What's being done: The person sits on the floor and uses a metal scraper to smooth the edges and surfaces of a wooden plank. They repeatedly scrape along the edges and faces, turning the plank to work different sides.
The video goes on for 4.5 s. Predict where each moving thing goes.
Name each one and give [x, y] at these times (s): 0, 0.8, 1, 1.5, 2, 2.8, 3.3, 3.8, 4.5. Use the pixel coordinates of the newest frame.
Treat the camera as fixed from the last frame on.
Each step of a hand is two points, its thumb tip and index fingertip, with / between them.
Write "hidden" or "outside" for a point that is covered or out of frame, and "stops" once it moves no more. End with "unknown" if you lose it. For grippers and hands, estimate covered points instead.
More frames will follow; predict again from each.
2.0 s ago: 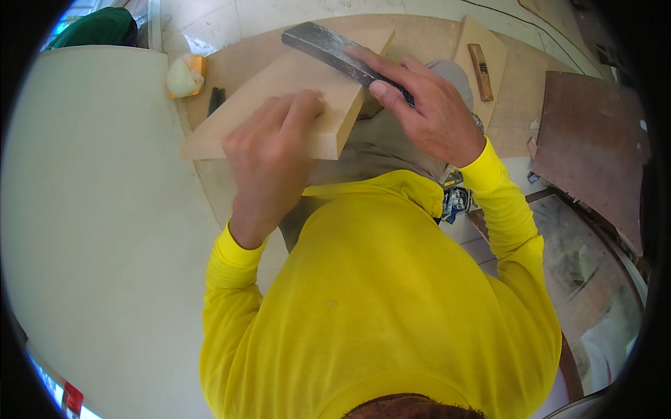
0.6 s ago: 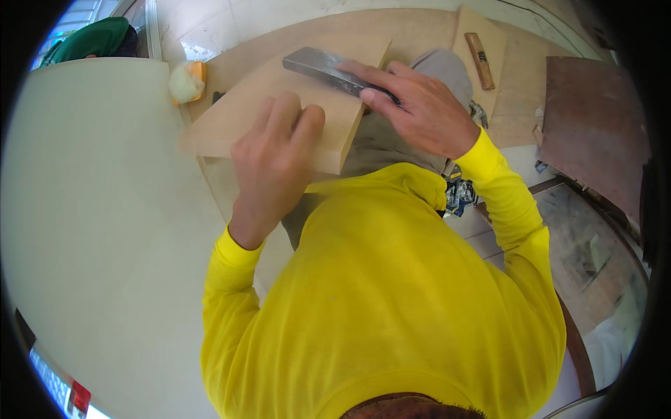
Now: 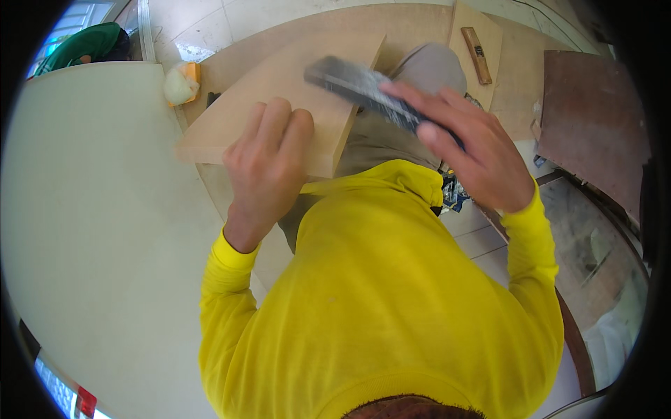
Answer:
light wooden plank: [285, 96] [291, 94] [285, 80] [318, 52] [267, 66] [264, 55] [340, 67] [346, 61] [338, 52]
dark flat scraper: [375, 96] [359, 26] [405, 23] [417, 40] [439, 49] [432, 53] [398, 49] [392, 52] [379, 25]
left hand: [298, 134]/[299, 127] [310, 139]/[322, 124] [293, 130]/[328, 91] [338, 67]/[347, 23] [358, 71]/[359, 54] [360, 64]/[360, 46] [332, 75]/[332, 57] [322, 80]/[338, 63] [321, 78]/[320, 61]
right hand: [418, 127]/[386, 88] [380, 56]/[376, 30] [418, 44]/[419, 23] [427, 52]/[422, 36] [450, 60]/[445, 45] [463, 93]/[449, 57] [429, 79]/[412, 46] [423, 79]/[405, 47] [412, 58]/[394, 30]

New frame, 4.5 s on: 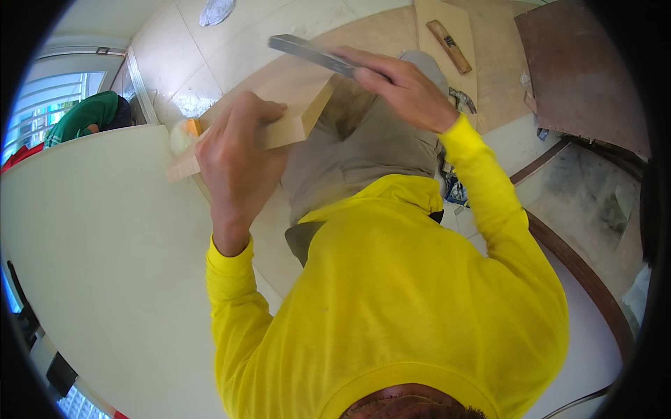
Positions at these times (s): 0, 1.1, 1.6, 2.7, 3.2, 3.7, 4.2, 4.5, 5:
light wooden plank: [288, 100] [272, 110] [262, 135] [281, 133] [275, 138] [266, 127] [270, 95] [289, 82] [276, 93]
dark flat scraper: [325, 58] [347, 98] [304, 118] [353, 136] [340, 78] [346, 47] [370, 38] [369, 44] [364, 50]
left hand: [284, 125]/[272, 114] [271, 140]/[255, 128] [252, 159]/[240, 150] [299, 172]/[294, 162] [273, 187]/[271, 179] [248, 196]/[246, 184] [281, 115]/[262, 90] [309, 87]/[294, 68] [329, 79]/[309, 60]
right hand: [361, 79]/[342, 56] [385, 110]/[366, 86] [358, 138]/[331, 101] [402, 166]/[373, 132] [369, 101]/[353, 74] [352, 54]/[350, 44] [369, 44]/[380, 36] [367, 50]/[378, 42] [363, 55]/[373, 49]

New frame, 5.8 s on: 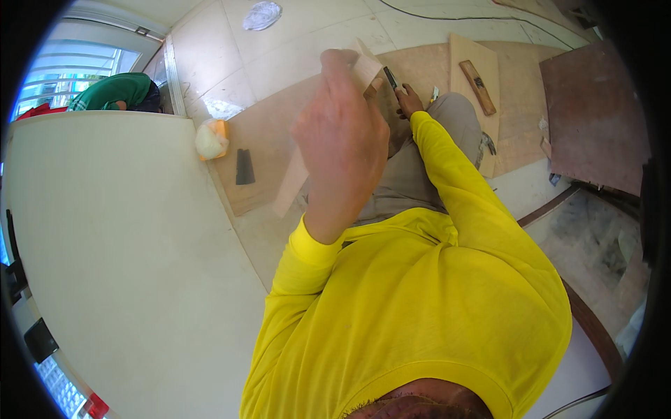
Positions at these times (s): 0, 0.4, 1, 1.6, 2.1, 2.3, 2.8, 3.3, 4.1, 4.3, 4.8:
light wooden plank: [304, 152] [301, 155] [301, 152] [326, 60] [361, 79] [364, 82] [375, 89] [376, 84] [371, 54] [363, 48] [362, 43]
dark flat scraper: [393, 84] [395, 89] [393, 85] [409, 91] [427, 99] [433, 90] [428, 87] [427, 86] [425, 89] [427, 85] [429, 83]
left hand: [370, 80]/[352, 68] [374, 69]/[354, 56] [367, 69]/[350, 53] [432, 40]/[429, 26] [467, 74]/[464, 72] [468, 77]/[465, 74] [472, 95]/[472, 82] [471, 91]/[471, 80] [306, 56]/[290, 40] [289, 55]/[280, 39] [295, 53]/[285, 40]
right hand: [394, 88]/[402, 84] [393, 88]/[402, 83] [392, 89]/[401, 85] [408, 76]/[415, 66] [432, 94]/[436, 78] [429, 98]/[434, 82] [427, 104]/[434, 87] [423, 108]/[431, 90] [409, 100]/[421, 84] [411, 99]/[422, 84] [416, 97]/[423, 86]

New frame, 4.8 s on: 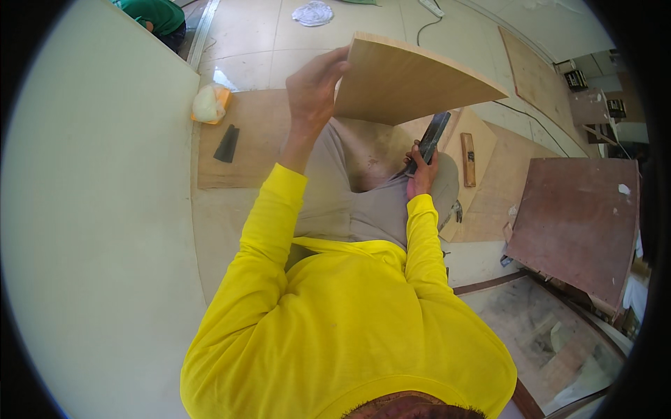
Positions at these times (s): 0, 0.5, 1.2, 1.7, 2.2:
light wooden plank: [404, 84] [406, 98] [355, 134] [339, 138] [337, 138]
dark flat scraper: [430, 139] [441, 144] [429, 152] [409, 149] [404, 151]
left hand: [346, 63]/[344, 48] [355, 82]/[354, 58] [291, 113]/[280, 77] [305, 133]/[281, 103] [304, 121]/[280, 90]
right hand: [414, 146]/[423, 140] [423, 148]/[433, 141] [416, 183]/[420, 153] [401, 182]/[400, 154] [399, 180]/[395, 155]

